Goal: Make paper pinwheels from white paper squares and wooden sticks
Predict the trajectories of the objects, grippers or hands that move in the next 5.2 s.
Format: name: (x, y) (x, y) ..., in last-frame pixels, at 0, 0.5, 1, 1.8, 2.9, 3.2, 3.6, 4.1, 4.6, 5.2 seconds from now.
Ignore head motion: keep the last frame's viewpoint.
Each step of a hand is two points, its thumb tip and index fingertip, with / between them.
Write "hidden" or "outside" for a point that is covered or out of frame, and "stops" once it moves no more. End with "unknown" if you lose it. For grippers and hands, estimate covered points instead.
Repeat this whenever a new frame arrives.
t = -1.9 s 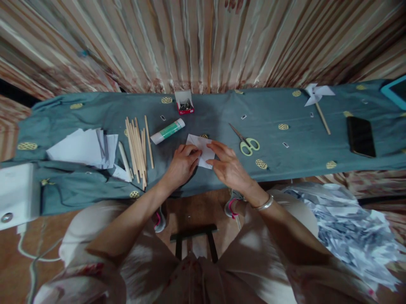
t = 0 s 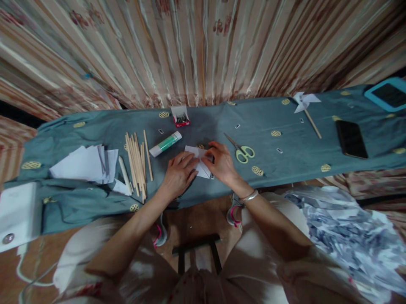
green and white glue tube: (168, 143) (168, 143) (168, 143) (169, 144) (212, 144) (213, 145) (215, 143) (208, 147) stops
white glue cap: (154, 151) (154, 151) (154, 151) (156, 152) (181, 162) (177, 162) (174, 155) stops
left hand: (197, 172)/(199, 161) (196, 172)/(198, 162) (195, 172)/(198, 161) (164, 152)/(160, 145) (191, 162)/(193, 160) (182, 166)/(185, 157) (196, 178)/(199, 166) (202, 185)/(204, 169) stops
right hand: (203, 159)/(204, 157) (212, 152)/(208, 148) (212, 156)/(203, 153) (208, 153)/(201, 150) (207, 143)/(207, 150) (213, 140)/(208, 150) (201, 154)/(208, 155) (197, 159)/(204, 157) stops

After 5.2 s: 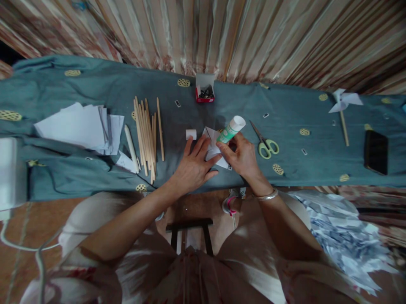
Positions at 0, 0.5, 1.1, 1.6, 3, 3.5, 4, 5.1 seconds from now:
green and white glue tube: (230, 131) (226, 132) (223, 137) (227, 139) (231, 132) (228, 130) (223, 131) (229, 132)
right hand: (216, 142)/(223, 142) (213, 144)/(220, 143) (213, 150)/(219, 148) (216, 151)/(222, 149) (218, 146)/(225, 144) (215, 143)/(222, 142) (212, 145)/(218, 143) (217, 147)/(224, 144)

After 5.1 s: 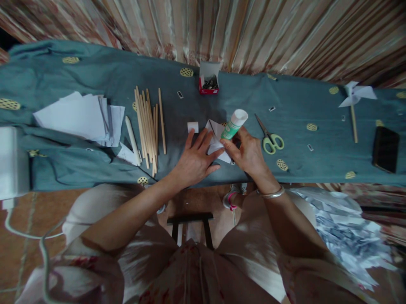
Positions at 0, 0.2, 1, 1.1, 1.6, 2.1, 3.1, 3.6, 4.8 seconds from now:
green and white glue tube: (233, 125) (233, 123) (227, 127) (226, 129) (270, 114) (257, 118) (234, 126) (225, 128) (189, 115)
white glue cap: (193, 127) (193, 127) (193, 127) (193, 127) (193, 127) (196, 128) (202, 131) (201, 131) (171, 123)
left hand: (218, 167)/(223, 150) (218, 168)/(223, 150) (218, 167)/(221, 151) (219, 167)/(221, 151) (218, 167)/(223, 150) (202, 138)/(201, 121) (208, 138)/(205, 126) (210, 139)/(208, 126) (216, 159)/(215, 153)
right hand: (220, 140)/(227, 138) (220, 138)/(226, 136) (214, 142)/(221, 139) (215, 143)/(221, 141) (246, 125)/(248, 127) (250, 119)/(246, 128) (229, 129)/(229, 130) (221, 129)/(220, 130) (231, 158)/(222, 151)

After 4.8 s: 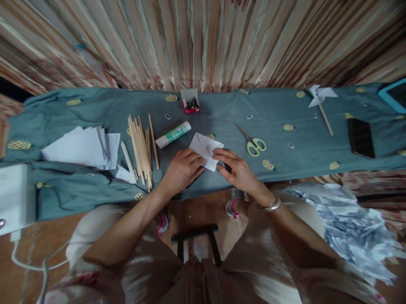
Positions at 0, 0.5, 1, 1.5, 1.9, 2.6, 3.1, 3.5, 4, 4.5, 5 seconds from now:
left hand: (205, 169)/(205, 163) (204, 168)/(204, 167) (206, 173)/(206, 171) (205, 173)/(209, 171) (205, 172)/(207, 171) (206, 170)/(207, 169) (206, 170)/(208, 169) (206, 170)/(207, 169) (206, 170)/(207, 170) (196, 164)/(200, 163) (205, 173)/(203, 170)
right hand: (219, 166)/(210, 160) (215, 170)/(210, 163) (211, 168)/(210, 168) (211, 164)/(210, 166) (211, 164)/(210, 165) (211, 166)/(210, 165) (211, 166)/(206, 160) (212, 167)/(205, 161) (213, 170)/(202, 162) (224, 160)/(215, 150) (220, 166)/(211, 160)

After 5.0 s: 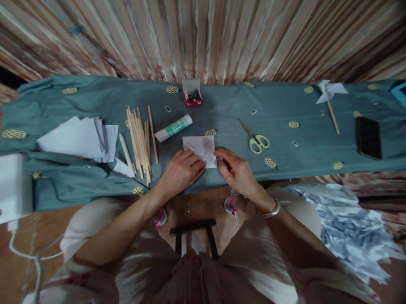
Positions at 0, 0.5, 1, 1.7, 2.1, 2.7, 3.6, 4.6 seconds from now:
right hand: (221, 162)/(212, 156) (217, 171)/(213, 167) (212, 164)/(210, 165) (211, 166)/(211, 163) (211, 167)/(209, 163) (211, 167)/(208, 163) (213, 169)/(202, 162) (222, 155)/(213, 142)

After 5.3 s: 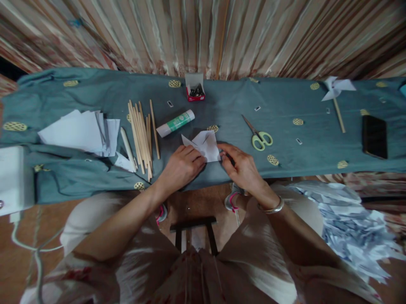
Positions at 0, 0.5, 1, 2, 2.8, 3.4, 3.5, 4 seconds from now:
white paper square with diagonal cuts: (205, 146) (213, 157) (215, 161) (214, 159) stops
left hand: (204, 163)/(203, 163) (211, 174)/(210, 173) (210, 178)/(209, 178) (211, 179)/(215, 175) stops
right hand: (224, 156)/(214, 147) (226, 173)/(218, 162) (223, 176)/(219, 176) (219, 168)/(217, 168) (219, 168)/(218, 166) (219, 168)/(213, 164) (219, 168)/(212, 165) (218, 172)/(207, 166)

